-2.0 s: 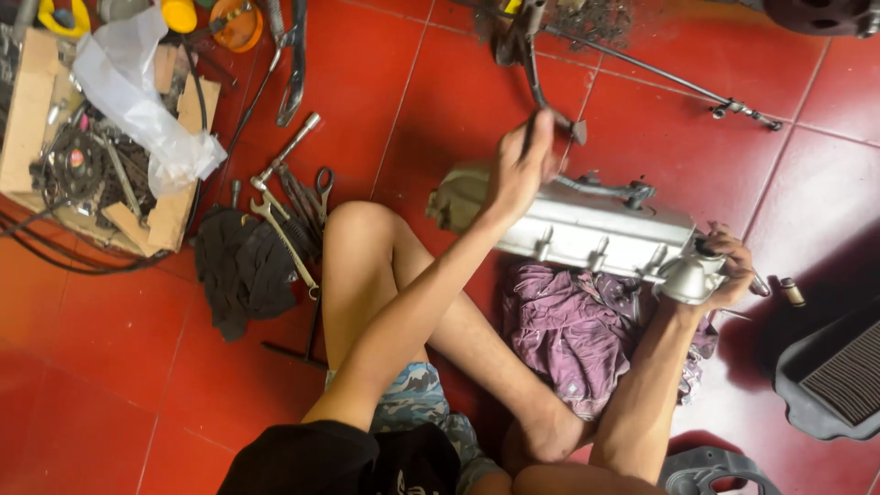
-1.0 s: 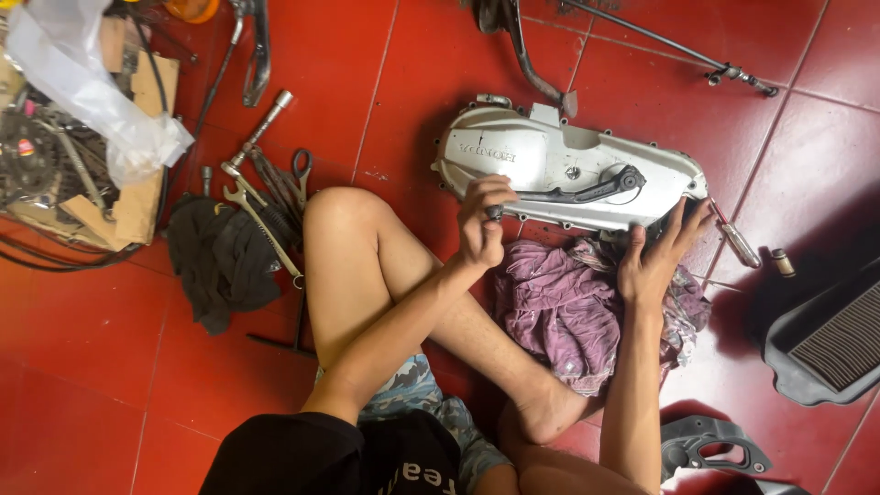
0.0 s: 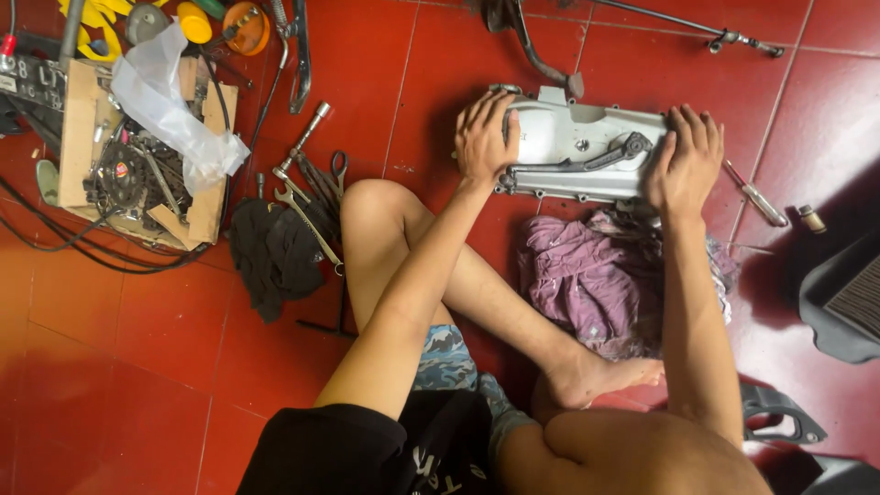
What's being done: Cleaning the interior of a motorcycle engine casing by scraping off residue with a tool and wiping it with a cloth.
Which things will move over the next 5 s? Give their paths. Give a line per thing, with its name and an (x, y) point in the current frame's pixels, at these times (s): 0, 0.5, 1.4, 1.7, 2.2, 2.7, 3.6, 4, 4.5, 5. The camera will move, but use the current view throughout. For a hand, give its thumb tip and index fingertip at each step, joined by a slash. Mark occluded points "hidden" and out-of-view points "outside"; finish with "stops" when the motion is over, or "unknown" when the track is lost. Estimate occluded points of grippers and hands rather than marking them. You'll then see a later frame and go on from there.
silver engine casing cover: (580, 151) (581, 155) (593, 159) (615, 143) (601, 88) (599, 99) (607, 111) (616, 128) (603, 141) (567, 147)
left hand: (515, 114)/(511, 94) (516, 119)/(511, 101) (592, 178)/(572, 158) (631, 113)/(590, 133) (589, 24)/(556, 50) (588, 11)/(567, 21) (565, 77)/(568, 74) (545, 89)/(532, 88) (475, 150)/(467, 133) (438, 124)/(426, 108)
right hand: (669, 134)/(672, 111) (674, 142)/(690, 111) (718, 236)/(739, 222) (717, 236)/(740, 222) (709, 233)/(729, 216) (705, 240)/(722, 224) (699, 248)/(712, 233) (701, 256)/(713, 240) (694, 264)/(702, 249) (704, 354)/(750, 341)

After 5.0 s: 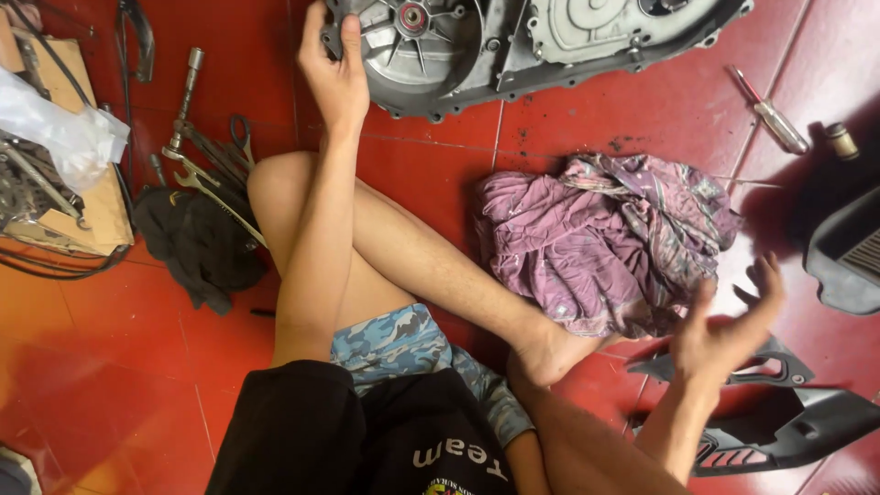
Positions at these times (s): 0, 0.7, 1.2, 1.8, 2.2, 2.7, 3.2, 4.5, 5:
silver engine casing cover: (529, 30) (579, 24) stops
purple patterned cloth: (602, 245) (581, 292) (636, 319) (635, 328) (640, 320) (637, 321) (632, 319) (622, 335) (631, 300)
orange-handled paintbrush: hidden (685, 240) (718, 231) (606, 114) (644, 88) (607, 82) (596, 86) (584, 116) (692, 134)
left hand: (355, 20)/outside (545, 258)/(585, 209) (638, 303)/(664, 252) (640, 305)/(666, 291) (646, 304)/(657, 281) (645, 308)/(653, 284) (655, 305)/(662, 274) (640, 310)/(645, 293) (626, 259)/(633, 241)
right hand: (706, 277)/(763, 257) (596, 372)/(578, 338) (703, 244)/(741, 226) (596, 115)/(592, 88) (636, 119)/(629, 95) (594, 97)/(591, 83) (579, 104)/(589, 97) (578, 117)/(563, 94) (680, 151)/(673, 129)

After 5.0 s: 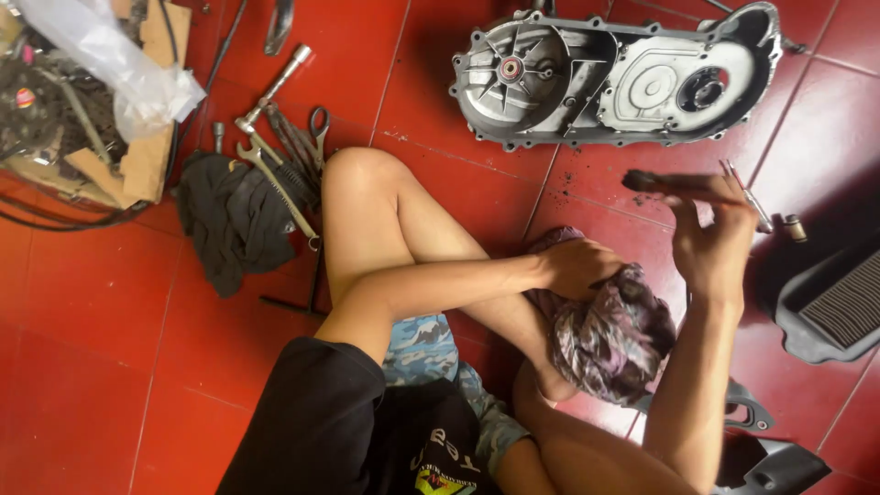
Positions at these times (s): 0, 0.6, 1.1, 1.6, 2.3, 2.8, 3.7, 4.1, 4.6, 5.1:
silver engine casing cover: (612, 83) (612, 83) (612, 83) (710, 123) (687, 119) (697, 104) (712, 96) (703, 101) (698, 104) (691, 104)
purple patterned cloth: (608, 325) (676, 232) (631, 258) (646, 318) stops
orange-handled paintbrush: (685, 188) (854, 225) (824, 88) (788, 112) (656, 134) (661, 191) (749, 130) (699, 132) (608, 160) (595, 178)
left hand: (605, 290)/(612, 275) (716, 219)/(683, 205) (703, 287)/(686, 243) (519, 161)/(522, 137) (568, 69)/(589, 37) (534, 35)/(592, 16) (531, 45)/(595, 11) (532, 47)/(592, 12) (536, 49)/(594, 20) (532, 55)/(589, 19)
right hand: (668, 202)/(666, 183) (811, 215)/(840, 202) (817, 86)/(836, 72) (778, 113)/(792, 118) (649, 159)/(644, 126) (651, 206)/(653, 186) (729, 129)/(731, 135) (681, 146)/(673, 141) (591, 181)/(595, 183) (582, 187)/(578, 181)

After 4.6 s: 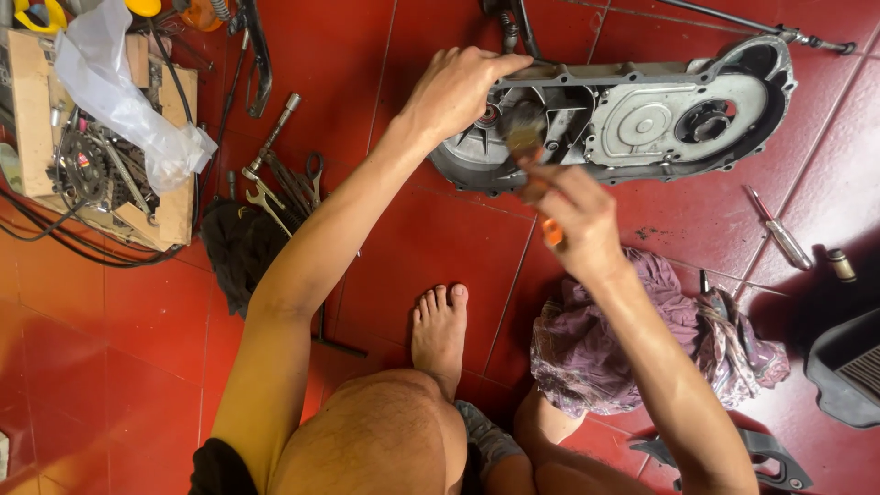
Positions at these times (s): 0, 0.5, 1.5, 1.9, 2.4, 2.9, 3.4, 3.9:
silver engine casing cover: (610, 121) (606, 122) (573, 123) (581, 123) (586, 120) (589, 119) (585, 116) (592, 112)
orange-handled paintbrush: (536, 179) (530, 197) (597, 131) (506, 171) (609, 195) (575, 186) (655, 189) (644, 191)
left hand: (476, 89)/(523, 59) (475, 95)/(520, 59) (496, 72)/(503, 64) (500, 68)/(493, 76) (498, 66)/(490, 72) (500, 71)/(493, 74) (501, 79)/(490, 69) (507, 75)/(491, 74)
right hand: (524, 199)/(528, 201) (520, 206)/(514, 200) (587, 133)/(591, 126) (516, 198)/(499, 171) (604, 199)/(610, 193) (566, 183)/(565, 172) (646, 191)/(658, 186) (641, 196)/(629, 187)

